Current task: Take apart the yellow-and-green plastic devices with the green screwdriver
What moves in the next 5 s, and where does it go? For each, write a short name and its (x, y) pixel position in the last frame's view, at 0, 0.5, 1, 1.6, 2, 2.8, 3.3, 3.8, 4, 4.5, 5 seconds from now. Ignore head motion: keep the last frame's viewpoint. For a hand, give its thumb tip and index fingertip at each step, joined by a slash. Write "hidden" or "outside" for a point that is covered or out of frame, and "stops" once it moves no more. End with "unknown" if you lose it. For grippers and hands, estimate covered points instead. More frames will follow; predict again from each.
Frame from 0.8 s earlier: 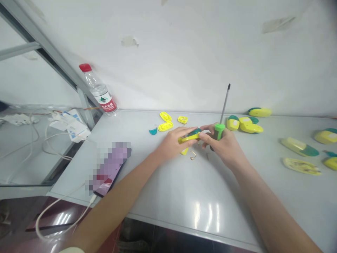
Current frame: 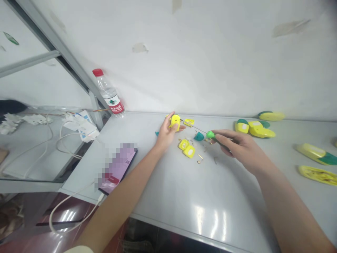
green-handled screwdriver: (210, 134) (209, 136) (207, 136) (204, 138) (204, 140) (209, 139) (209, 138) (210, 140) (210, 142) (212, 138) (211, 139)
left hand: (181, 122)/(175, 112) (184, 124)/(178, 114) (181, 124)/(177, 114) (180, 124)/(175, 113) (181, 125)/(179, 115) (183, 126)/(183, 116) (181, 127)/(181, 115) (182, 127)/(182, 115) (182, 126)/(180, 115) (184, 125)/(177, 114) (183, 126)/(181, 116)
right hand: (213, 134)/(208, 136) (212, 135)/(207, 138) (211, 134)/(209, 145) (210, 135)/(209, 149) (203, 142)/(203, 138) (206, 143)/(208, 142) (209, 142)/(209, 141) (209, 143)/(209, 142) (212, 141)/(209, 141) (211, 141)/(208, 140) (211, 141)/(211, 146)

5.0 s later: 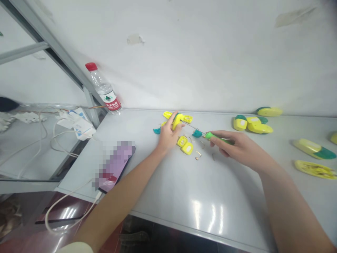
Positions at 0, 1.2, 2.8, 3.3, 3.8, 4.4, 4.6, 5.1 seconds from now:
green-handled screwdriver: (209, 136) (216, 137) (208, 138) (209, 140) (209, 139) (209, 138) (209, 137) (222, 128)
yellow-and-green plastic device: (177, 120) (178, 121) (178, 121) (179, 122) (179, 121) (179, 121) (179, 122) (185, 127)
left hand: (181, 123)/(179, 112) (183, 123)/(178, 112) (181, 124)/(180, 116) (182, 125)/(182, 116) (182, 125)/(182, 116) (181, 125)/(180, 116) (181, 125)/(180, 116) (189, 129)/(190, 119)
right hand: (209, 137)/(209, 143) (211, 140)/(207, 139) (208, 140)/(208, 141) (206, 144)/(207, 142) unknown

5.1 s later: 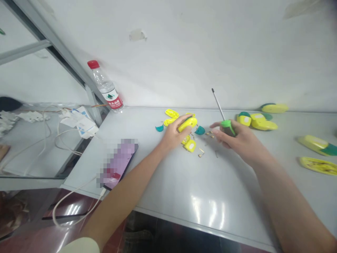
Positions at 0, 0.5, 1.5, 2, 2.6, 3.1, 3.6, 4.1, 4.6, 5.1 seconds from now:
yellow-and-green plastic device: (187, 124) (199, 133) (204, 132) (202, 130) (201, 135) (203, 133) (205, 128) (202, 129) (204, 130) (182, 117)
left hand: (192, 126)/(193, 116) (203, 137)/(205, 126) (206, 135)/(205, 126) (204, 135)/(204, 128) (204, 140)/(206, 132) (202, 139)/(209, 124) (204, 134)/(204, 116) (204, 133)/(202, 118) (202, 129)/(204, 119) (184, 115)/(180, 118)
right hand: (212, 129)/(214, 130) (206, 133)/(211, 129) (216, 129)/(220, 131) (214, 128)/(217, 127) (206, 135)/(211, 137) (205, 139)/(214, 136) (210, 132)/(215, 132) (209, 130)/(216, 133) (210, 131)/(220, 133) (217, 126)/(217, 128)

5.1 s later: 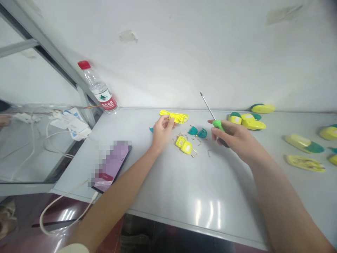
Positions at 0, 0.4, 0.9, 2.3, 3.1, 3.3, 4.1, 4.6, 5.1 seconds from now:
green-handled screwdriver: (217, 124) (206, 135) (206, 134) (204, 125) (206, 129) (207, 130) (210, 131) (210, 131) (208, 135)
yellow-and-green plastic device: (175, 118) (171, 116) (172, 117) (184, 126) (171, 125) (171, 126) (175, 126) hidden hidden
left hand: (177, 116)/(173, 119) (170, 116)/(167, 119) (171, 115)/(170, 119) (186, 121)/(191, 128) (167, 110)/(179, 115) (170, 112)/(180, 115) (176, 116)/(182, 116) (176, 118)/(183, 120) (176, 117)/(183, 119)
right hand: (208, 127)/(208, 128) (202, 138)/(202, 137) (203, 138)/(200, 136) (198, 129)/(200, 126) (210, 126)/(207, 130) (209, 126)/(208, 130) (214, 124)/(220, 140) (213, 127)/(215, 136) (209, 134)/(213, 143)

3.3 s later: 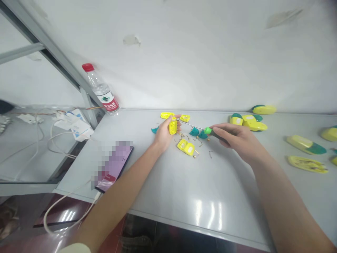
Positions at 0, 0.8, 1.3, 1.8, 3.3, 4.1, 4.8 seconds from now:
green-handled screwdriver: (208, 131) (211, 131) (211, 131) (209, 136) (211, 134) stops
left hand: (172, 113)/(182, 116) (177, 117)/(184, 117) (177, 119)/(184, 121) (177, 118)/(184, 120) (178, 118)/(183, 121) (177, 119)/(184, 120) (180, 119)/(185, 121)
right hand: (211, 127)/(209, 131) (215, 125)/(222, 141) (215, 128)/(217, 136) (211, 135)/(215, 144) (208, 138)/(205, 133) (211, 135)/(212, 144) (209, 142)/(210, 135)

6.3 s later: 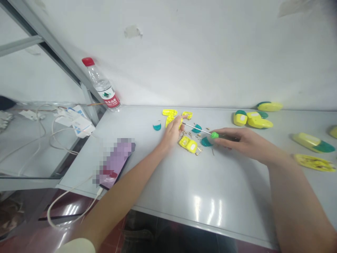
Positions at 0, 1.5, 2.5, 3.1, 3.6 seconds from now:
right hand: (212, 141)/(207, 135) (215, 138)/(210, 135) (219, 132)/(212, 134) stops

